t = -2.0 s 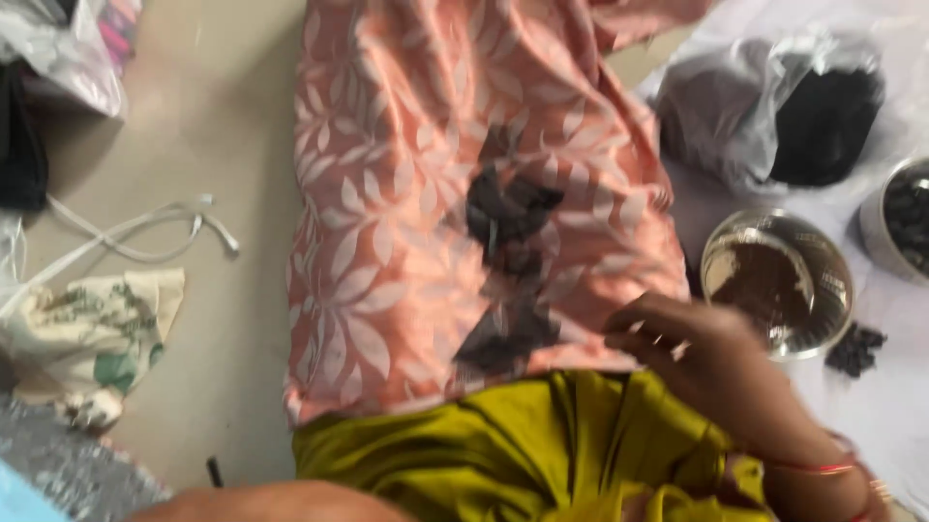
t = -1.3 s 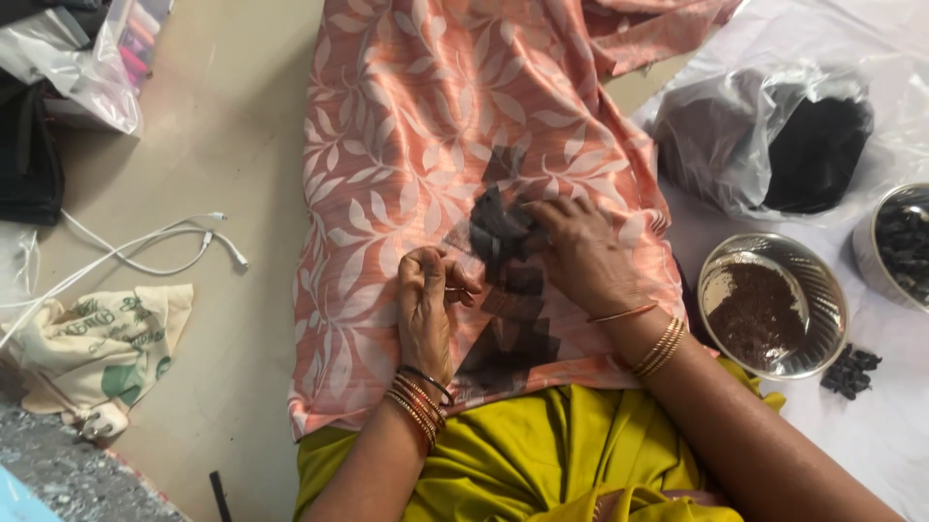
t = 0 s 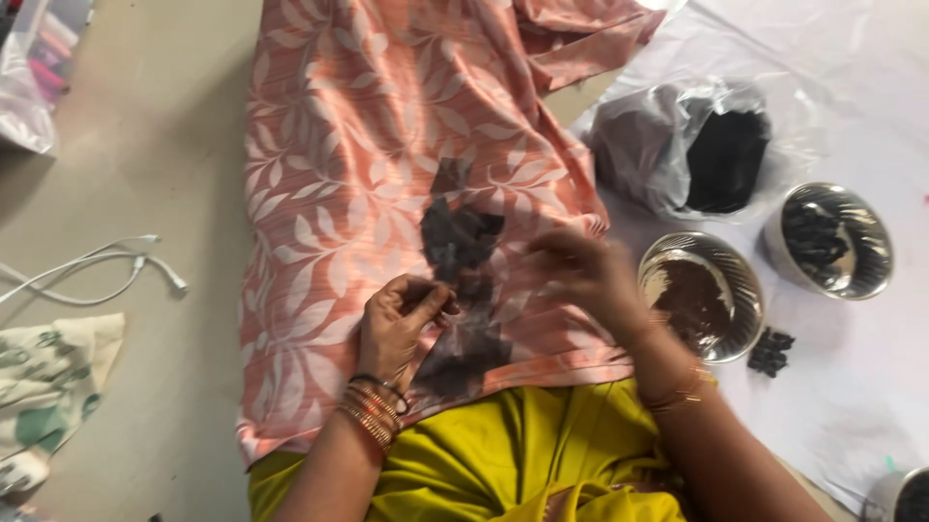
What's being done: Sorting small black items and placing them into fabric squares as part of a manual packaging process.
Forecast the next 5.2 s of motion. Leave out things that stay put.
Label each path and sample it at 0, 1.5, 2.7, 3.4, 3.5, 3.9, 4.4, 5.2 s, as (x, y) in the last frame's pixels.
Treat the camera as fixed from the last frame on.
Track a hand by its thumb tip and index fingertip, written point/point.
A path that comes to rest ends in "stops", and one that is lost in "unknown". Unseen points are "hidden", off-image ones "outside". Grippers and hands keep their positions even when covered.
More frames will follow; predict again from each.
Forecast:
small black mesh fabric square: (444, 307) (458, 303) (472, 318) (472, 328) stops
left hand: (442, 291)/(442, 288) (467, 312)/(477, 300) (464, 324)/(487, 312) (466, 334)/(490, 328) (468, 335)/(491, 329) (472, 335)/(485, 321) (479, 335)/(480, 318) (468, 320)/(464, 314)
right hand: (542, 271)/(536, 252) (474, 309)/(466, 301) (663, 282)/(663, 267) (510, 335)/(482, 328) (512, 336)/(488, 329) (509, 341)/(499, 332) (506, 338)/(501, 326) (498, 331)/(492, 319)

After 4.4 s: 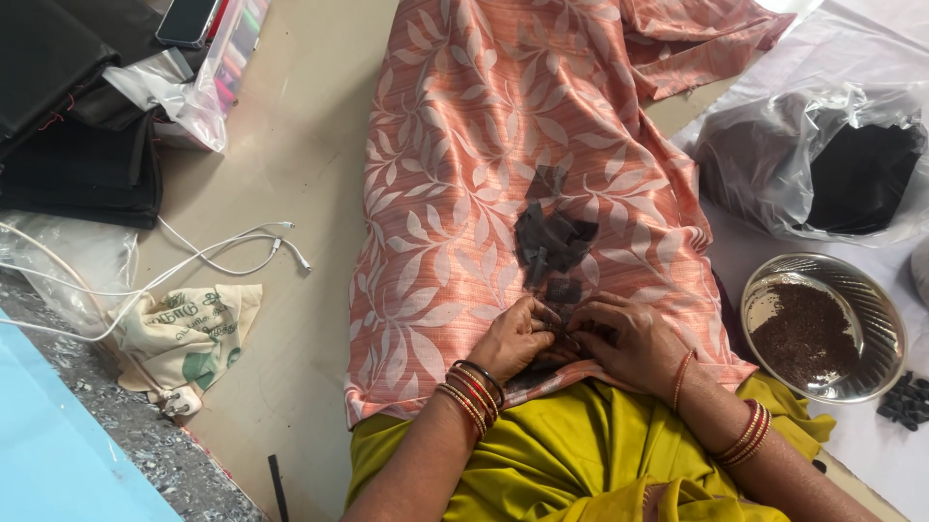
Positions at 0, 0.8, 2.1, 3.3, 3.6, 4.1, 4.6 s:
left hand: (553, 336)/(555, 320) (544, 319)/(540, 314) (545, 325)/(546, 309) (579, 355)/(551, 267) (564, 336)/(541, 269) (557, 329)/(563, 326) (555, 324)/(565, 319)
right hand: (581, 338)/(576, 326) (573, 330)/(568, 317) (567, 324)/(562, 305) (568, 334)/(554, 308) (567, 327)/(557, 309) (572, 329)/(557, 318) (567, 328)/(564, 321)

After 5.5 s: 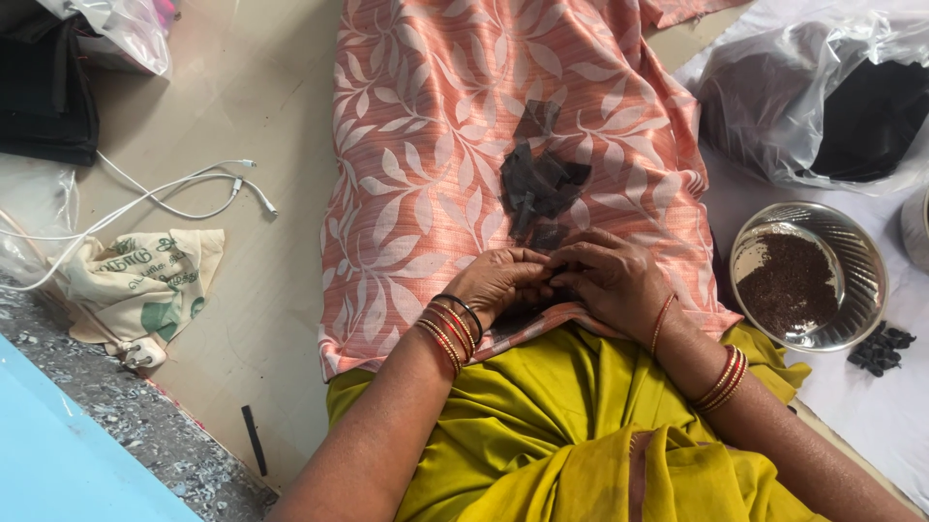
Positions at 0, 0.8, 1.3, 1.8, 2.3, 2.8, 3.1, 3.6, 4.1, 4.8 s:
small black mesh fabric square: (549, 273) (546, 278) (543, 279) (569, 276) (572, 277) (550, 262) (551, 262) (568, 280) (593, 298) (565, 274)
left hand: (542, 266)/(550, 264) (545, 278)/(545, 272) (545, 287)/(555, 283) (564, 279)/(562, 276) (569, 281)/(565, 274) (563, 264)/(558, 279) (568, 268)/(559, 282) (570, 279)/(568, 279) (586, 307)/(589, 298) (564, 271)/(565, 280)
right hand: (561, 281)/(553, 263) (559, 295)/(546, 279) (566, 313)/(541, 268) (578, 279)/(582, 295) (586, 275)/(596, 294) (588, 296)/(556, 242) (585, 296)/(566, 250) (580, 290)/(591, 283) (607, 287)/(625, 312) (588, 303)/(575, 260)

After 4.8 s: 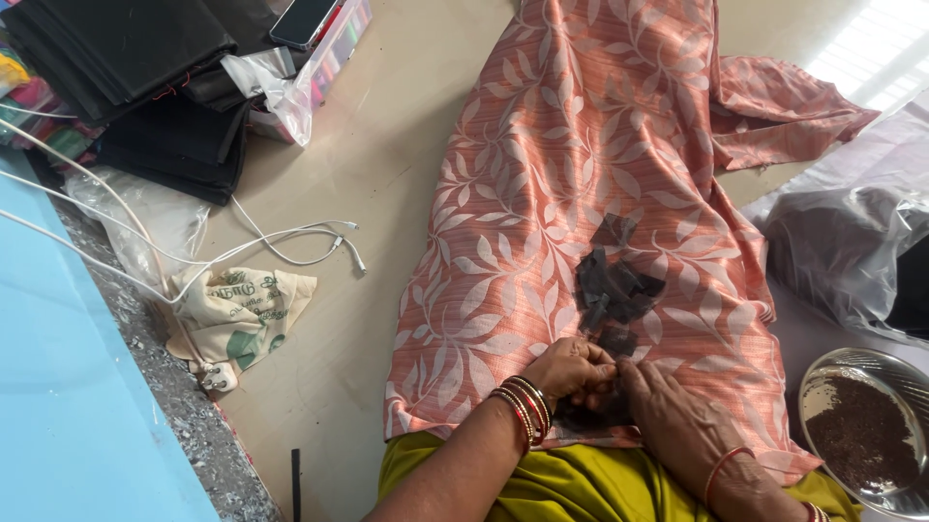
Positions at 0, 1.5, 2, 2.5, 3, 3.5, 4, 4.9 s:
small black mesh fabric square: (617, 370) (614, 363) (631, 366) (635, 360) (632, 365) (627, 360) (617, 354) (624, 343)
left hand: (615, 367)/(616, 376) (615, 366)/(612, 372) (621, 370)/(618, 368) (619, 363)/(616, 356) (615, 372)/(611, 366) (611, 369)/(607, 363) (604, 380)/(603, 369) (616, 367)/(614, 375)
right hand: (638, 401)/(628, 357) (629, 383)/(618, 364) (640, 374)/(639, 367) (635, 368)/(636, 359) (632, 374)/(634, 367) (628, 376)/(631, 363) (621, 382)/(627, 368) (627, 367)/(631, 355)

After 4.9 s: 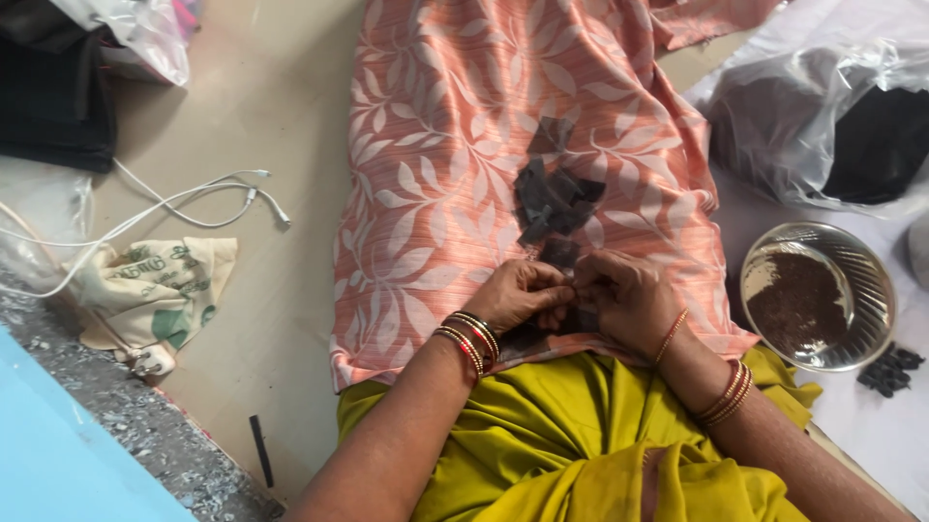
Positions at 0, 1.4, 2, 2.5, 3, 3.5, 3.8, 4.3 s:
small black mesh fabric square: (572, 289) (565, 276) (580, 271) outside (916, 400) stops
small black mesh fabric square: hidden hidden hidden hidden hidden hidden (554, 179) (542, 197)
left hand: (572, 293)/(571, 301) (559, 280)/(563, 272) (555, 280)/(567, 259) (555, 264)/(556, 229) (498, 218)/(510, 202) (484, 212)/(507, 199) (475, 205)/(501, 184) (496, 198)/(513, 185)
right hand: (584, 293)/(586, 281) (575, 290)/(581, 290) (583, 281)/(574, 276) (922, 370)/(926, 380) outside (593, 232)/(589, 218) (566, 204)/(564, 174) (578, 195)/(559, 199)

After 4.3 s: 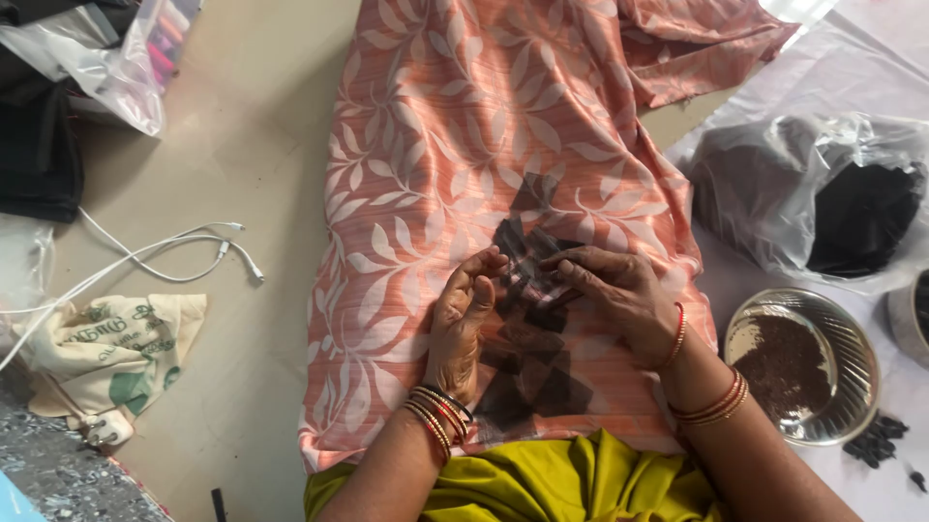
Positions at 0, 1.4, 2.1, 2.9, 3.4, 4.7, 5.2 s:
small black mesh fabric square: (528, 271) (523, 326) (524, 326) (517, 328) (517, 326) (536, 353) (529, 350)
left hand: (481, 278)/(499, 256) (514, 317)/(527, 308) (514, 320)/(526, 308) (514, 345)/(541, 328) (520, 341)/(547, 327) (517, 354)/(549, 345) (521, 359)/(544, 351)
right hand: (565, 269)/(546, 270) (805, 371)/(807, 354) (753, 370)/(762, 358) (535, 337)/(528, 324) (539, 331)/(522, 323) (620, 358)/(609, 335) (559, 375)/(544, 358)

